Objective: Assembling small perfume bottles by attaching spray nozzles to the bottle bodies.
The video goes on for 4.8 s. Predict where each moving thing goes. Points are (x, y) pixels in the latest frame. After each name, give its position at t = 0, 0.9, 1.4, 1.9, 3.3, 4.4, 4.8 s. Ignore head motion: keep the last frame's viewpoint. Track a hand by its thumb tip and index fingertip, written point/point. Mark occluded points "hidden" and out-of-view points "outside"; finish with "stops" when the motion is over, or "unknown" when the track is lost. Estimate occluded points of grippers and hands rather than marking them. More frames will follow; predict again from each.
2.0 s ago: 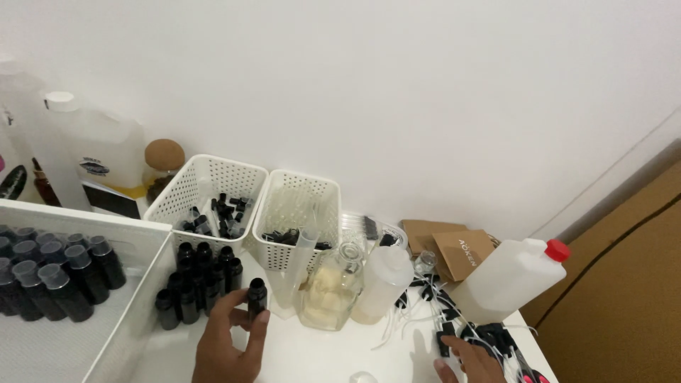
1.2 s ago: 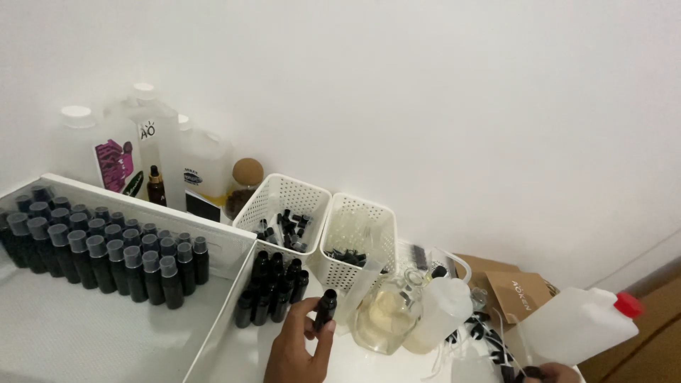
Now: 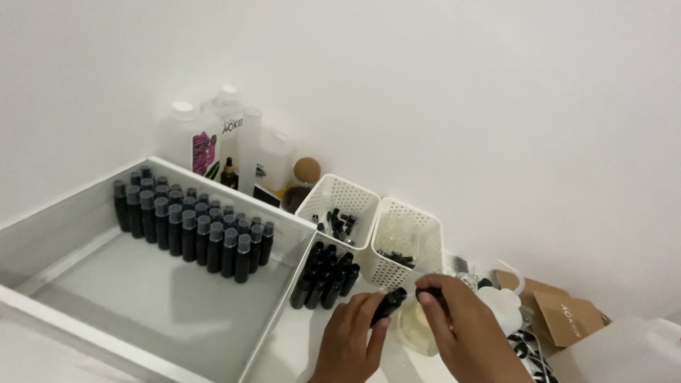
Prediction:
small black perfume bottle: (387, 306) (364, 307) (362, 312) (369, 307) (436, 307) (444, 263) (454, 245)
black spray nozzle with dip tube: (431, 295) (383, 283) (379, 287) (391, 282) (458, 264) (456, 235) (461, 201)
left hand: (382, 319)/(380, 294) (363, 320)/(360, 293) (371, 314)/(362, 283) (381, 307)/(379, 280) (448, 286)/(450, 312) (461, 271)/(447, 267) (476, 238)/(442, 234)
right hand: (423, 299)/(416, 286) (360, 295)/(379, 299) (357, 278)/(383, 314) (377, 289)/(391, 290) (471, 273)/(436, 264) (488, 273)/(450, 244) (462, 267)/(448, 244)

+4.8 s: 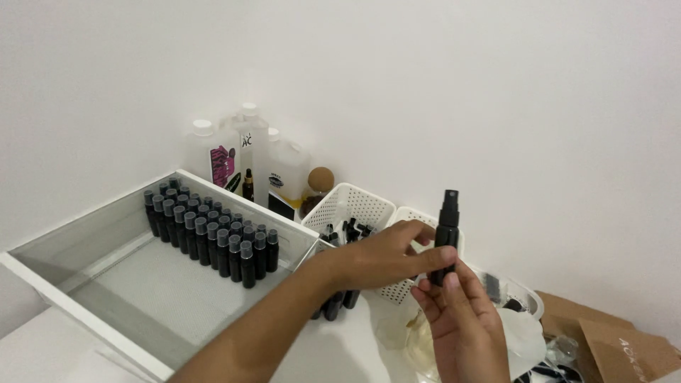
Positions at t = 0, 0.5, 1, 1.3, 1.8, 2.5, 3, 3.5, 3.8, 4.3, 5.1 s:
small black perfume bottle: (443, 255) (454, 267) (445, 277) (450, 276) (442, 262) (389, 262) (380, 260) hidden hidden hidden hidden
black spray nozzle with dip tube: (450, 207) (462, 215) (454, 222) (457, 223) (448, 211) (387, 221) (383, 233) hidden hidden hidden hidden
small clear cap: hidden hidden hidden hidden (370, 178) (386, 211) (382, 228) hidden hidden hidden hidden
left hand: (448, 247)/(433, 243) (343, 231)/(346, 229) (341, 217)/(347, 212) (341, 215)/(345, 213) (379, 190)/(384, 177) (387, 204)/(386, 200) (386, 210)/(392, 230) (288, 182)/(297, 217) (304, 238)/(296, 238) (287, 251)/(302, 243) (298, 243)/(304, 229)
right hand: (454, 281)/(444, 256) (463, 291)/(460, 272) (459, 297)/(451, 278) (462, 298)/(456, 278) (453, 288)/(448, 266) (399, 284)/(399, 264) (398, 285)/(404, 262) (443, 285)/(434, 265) (447, 289)/(436, 269) (470, 305)/(459, 279) (509, 303)/(498, 279)

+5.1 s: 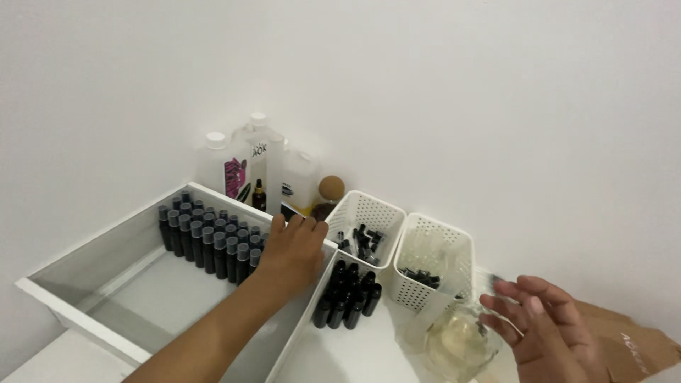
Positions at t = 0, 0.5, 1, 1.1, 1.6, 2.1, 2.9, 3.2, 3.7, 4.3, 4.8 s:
clear glass bottle of pale yellow liquid: (460, 339) (460, 339) (460, 339) (460, 339) (459, 354) (459, 379) (496, 375) (494, 378) (503, 374) (511, 376) (512, 379)
translucent graduated cylinder: (430, 315) (430, 315) (430, 315) (430, 315) (430, 315) (430, 315) (430, 315) (424, 328) stops
left hand: (318, 252)/(322, 237) (417, 348)/(408, 322) (401, 364)/(391, 348) (401, 367)/(392, 350) (401, 369)/(393, 348) stops
right hand: (533, 307)/(520, 284) (552, 306)/(546, 288) (509, 349)/(523, 333) (479, 363)/(510, 327) (456, 374)/(494, 324) outside/(494, 355) (483, 382)/(490, 304) outside/(474, 302) outside/(477, 299) (505, 381)/(476, 297) (507, 380)/(475, 295)

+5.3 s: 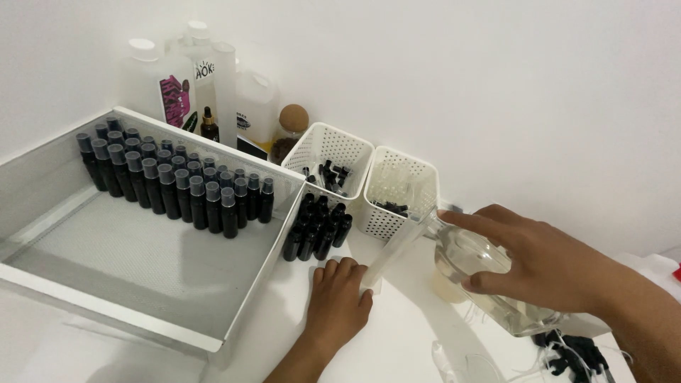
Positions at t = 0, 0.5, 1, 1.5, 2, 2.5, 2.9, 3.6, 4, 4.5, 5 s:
clear glass bottle of pale yellow liquid: (487, 277) (488, 276) (490, 275) (491, 275) (491, 274) (492, 275) (491, 275) (491, 274) (490, 276) (446, 278) (427, 269)
right hand: (471, 284)/(444, 212) (472, 283)/(444, 211) (472, 283)/(443, 212) (471, 282)/(443, 212) (473, 282)/(443, 212) (470, 282)/(443, 212) (472, 282)/(441, 212) (469, 281)/(442, 212) (470, 282)/(444, 212) (435, 295)/(455, 238) (421, 285)/(457, 231)

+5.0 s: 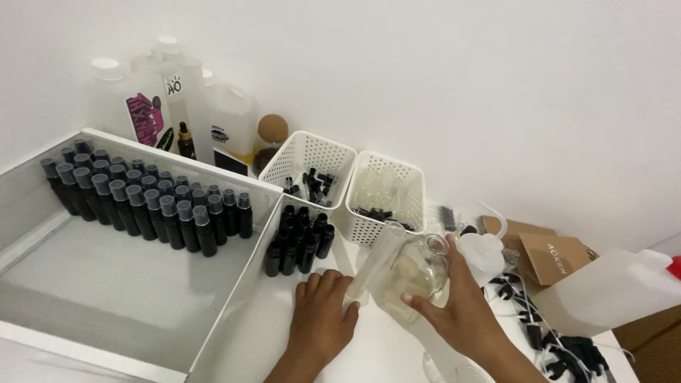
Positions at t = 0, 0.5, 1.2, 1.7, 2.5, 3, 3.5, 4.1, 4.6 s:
plastic squeeze wash bottle with bent spout: (478, 261) (478, 261) (489, 277) (502, 290) (505, 295) (515, 295) stops
right hand: (407, 297)/(442, 238) (447, 275)/(479, 265) (467, 284)/(487, 251) (482, 299)/(490, 253) (483, 300)/(493, 259) (495, 299)/(507, 259) (495, 299)/(507, 263) (496, 298)/(507, 251) (496, 298)/(506, 251)

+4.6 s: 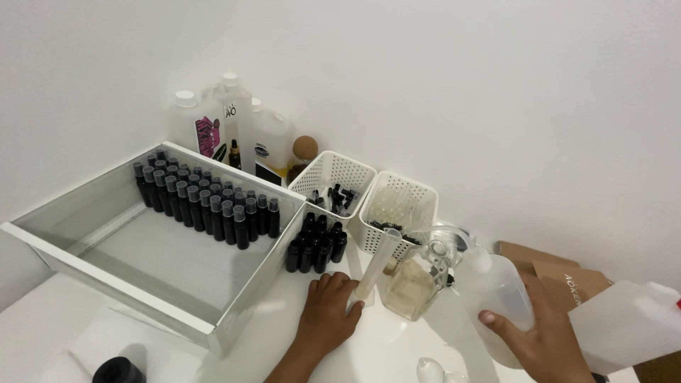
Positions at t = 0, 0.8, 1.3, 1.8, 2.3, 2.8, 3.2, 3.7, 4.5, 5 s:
plastic squeeze wash bottle with bent spout: (497, 306) (493, 307) (492, 307) (491, 306) (488, 307) (480, 306) (487, 289) (463, 282) stops
small clear funnel: (437, 372) (437, 372) (437, 372) (437, 372) (437, 372) (437, 372) (437, 372) (437, 372) (397, 344) (349, 281)
left hand: (360, 305)/(357, 288) (360, 305)/(357, 288) (359, 306)/(357, 289) (361, 305)/(358, 287) (361, 306)/(358, 288) (361, 305)/(358, 287) (360, 303)/(358, 282) (354, 298)/(358, 279) (382, 346)/(375, 290) (341, 289)/(331, 261)
right hand: (485, 312)/(502, 271) (486, 313)/(500, 272) (484, 313)/(500, 275) (481, 311)/(496, 273) (480, 310)/(495, 267) (472, 313)/(488, 271) (485, 301)/(499, 271) (479, 296)/(506, 265) (402, 361)/(421, 328) (373, 254)/(393, 238)

